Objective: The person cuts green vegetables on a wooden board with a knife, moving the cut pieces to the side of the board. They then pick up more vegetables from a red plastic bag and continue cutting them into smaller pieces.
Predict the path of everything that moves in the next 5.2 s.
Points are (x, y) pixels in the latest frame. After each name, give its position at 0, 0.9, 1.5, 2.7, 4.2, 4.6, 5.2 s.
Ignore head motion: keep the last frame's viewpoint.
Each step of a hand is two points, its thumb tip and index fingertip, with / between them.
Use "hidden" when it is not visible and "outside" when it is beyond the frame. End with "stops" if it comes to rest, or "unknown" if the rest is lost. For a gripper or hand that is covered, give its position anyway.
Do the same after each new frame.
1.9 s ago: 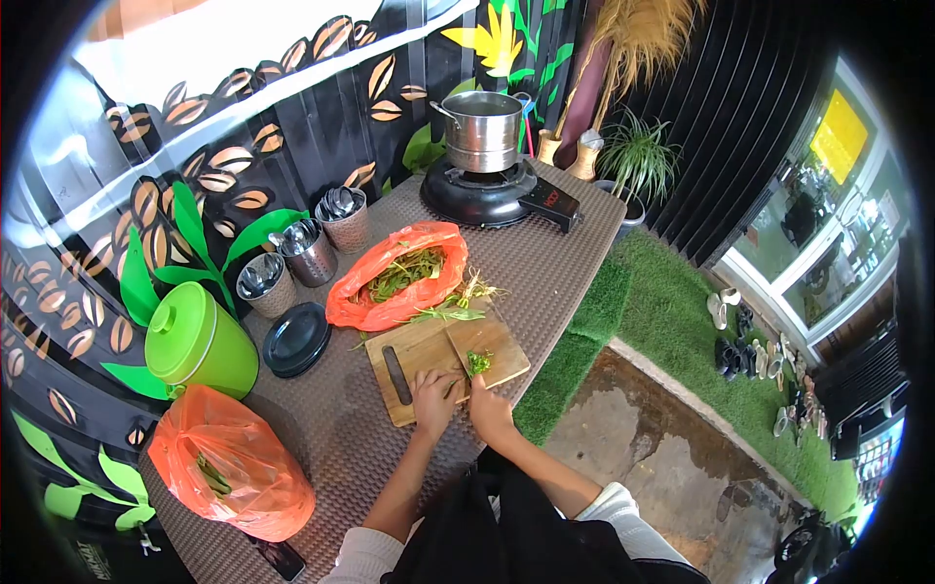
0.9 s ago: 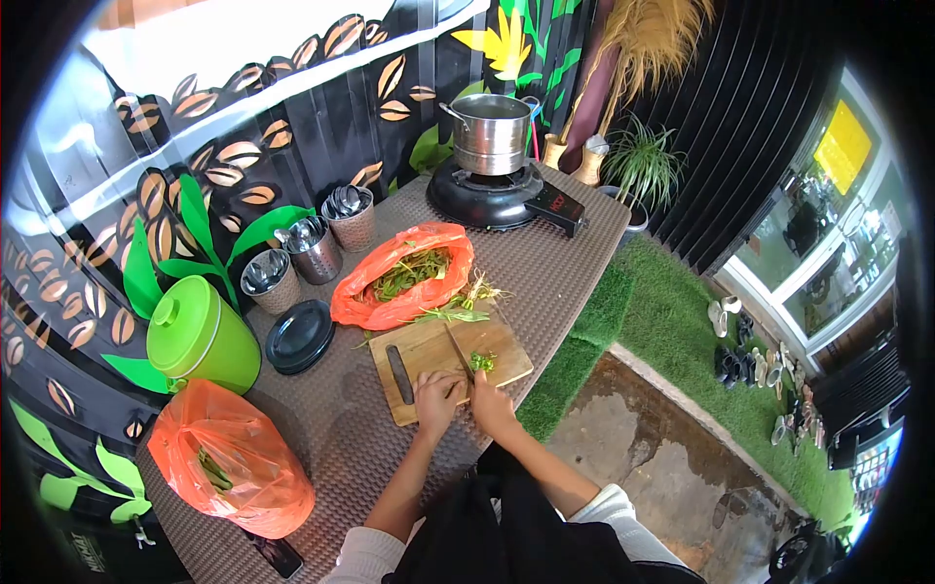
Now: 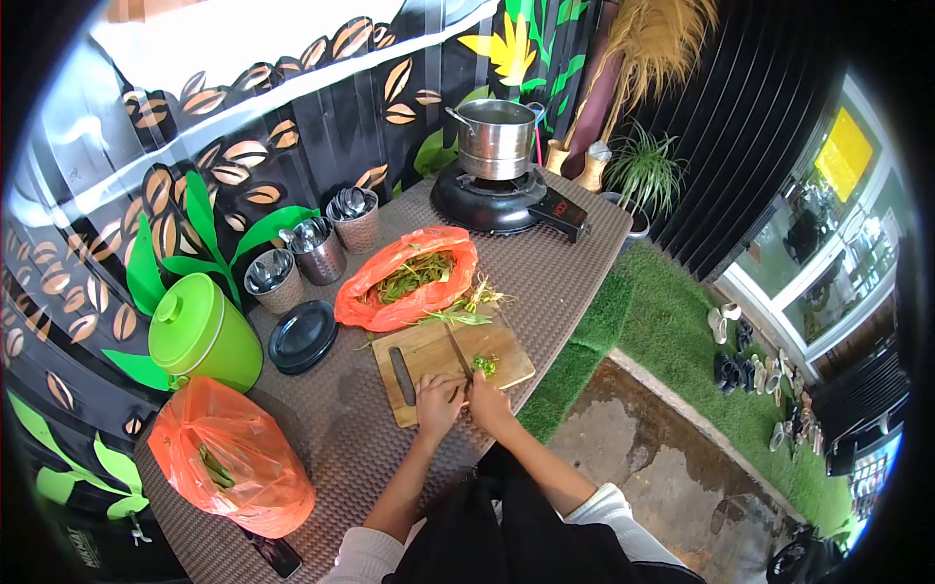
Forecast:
kitchen knife: (460, 355) (457, 358) (453, 363) (461, 357) (472, 383) (478, 374) (478, 371)
thin green vegetable stem: hidden hidden hidden (441, 315) (449, 312) (464, 367) (471, 376)
left hand: (463, 384)/(462, 378) (460, 384)/(453, 367) (457, 384)/(449, 377) (463, 377)/(452, 373) (447, 311)/(447, 308) (467, 372)/(466, 369) (472, 379)/(471, 375)
right hand: (469, 384)/(478, 375) (470, 388)/(478, 377) (472, 397)/(478, 390) (474, 390)/(480, 381) (488, 412)/(494, 403) (492, 402)/(501, 392) (489, 401)/(499, 393)

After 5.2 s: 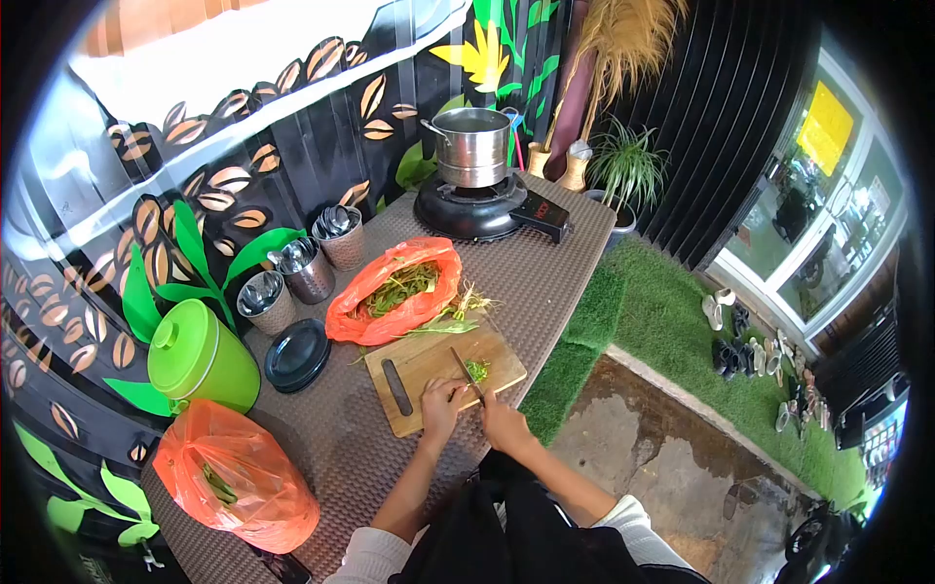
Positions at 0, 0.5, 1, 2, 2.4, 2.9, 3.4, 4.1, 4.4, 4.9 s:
right hand: (482, 406)/(492, 397) (476, 406)/(486, 397) (473, 397)/(482, 386) (476, 407)/(486, 393) (473, 407)/(483, 396) (470, 398)/(478, 384) (469, 405)/(476, 393) (466, 397)/(474, 386) (469, 403)/(478, 392) (480, 400)/(489, 390)

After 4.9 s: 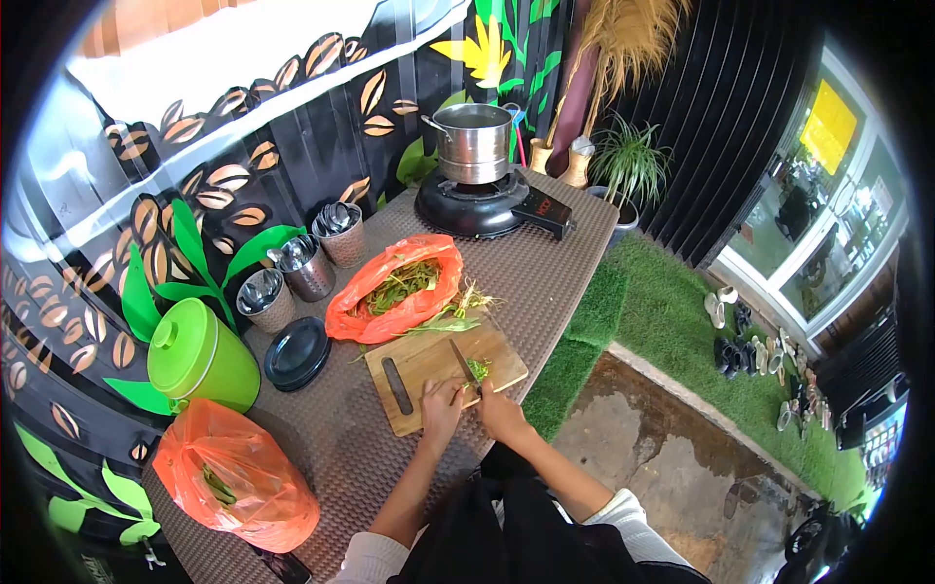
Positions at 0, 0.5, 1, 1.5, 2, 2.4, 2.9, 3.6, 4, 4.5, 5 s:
leafy green vegetable sprig: (447, 324) (447, 324) (447, 324) (447, 324) (447, 324) (447, 324) (447, 324) (445, 323) (438, 326) (436, 343) (417, 344)
left hand: (462, 386)/(461, 381) (461, 387)/(456, 376) (460, 387)/(454, 378) (459, 388)/(453, 381) (457, 388)/(454, 382) (457, 387)/(452, 381) (458, 389)/(450, 384) (433, 337)/(430, 329) (420, 338)/(420, 335) (423, 358)/(421, 356) (394, 343)/(391, 341)

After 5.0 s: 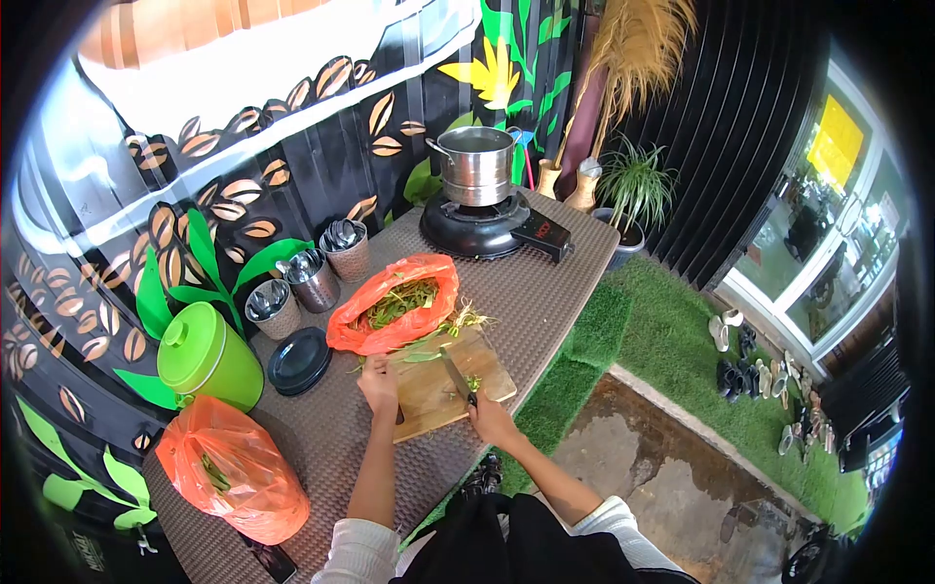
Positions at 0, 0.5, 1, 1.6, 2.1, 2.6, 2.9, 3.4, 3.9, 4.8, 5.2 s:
leafy green vegetable sprig: (409, 358) (395, 369) (394, 365) (428, 381) (446, 394) stops
left hand: (388, 356)/(386, 354) (367, 374)/(367, 376) (381, 370)/(380, 372) (456, 399)/(455, 392) (448, 397)/(449, 391) (447, 406)/(453, 396) (444, 406)/(455, 393) (444, 408)/(452, 395) (442, 408)/(452, 395) (443, 407)/(449, 395) (445, 401)/(443, 398)
right hand: (470, 402)/(480, 393) (477, 411)/(485, 404) (462, 413)/(474, 404) (469, 409)/(481, 404) (480, 413)/(486, 402) (473, 422)/(479, 410) (471, 421)/(479, 411) (469, 421)/(476, 411) (465, 408)/(473, 397) (462, 415)/(470, 406) (468, 409)/(472, 399)

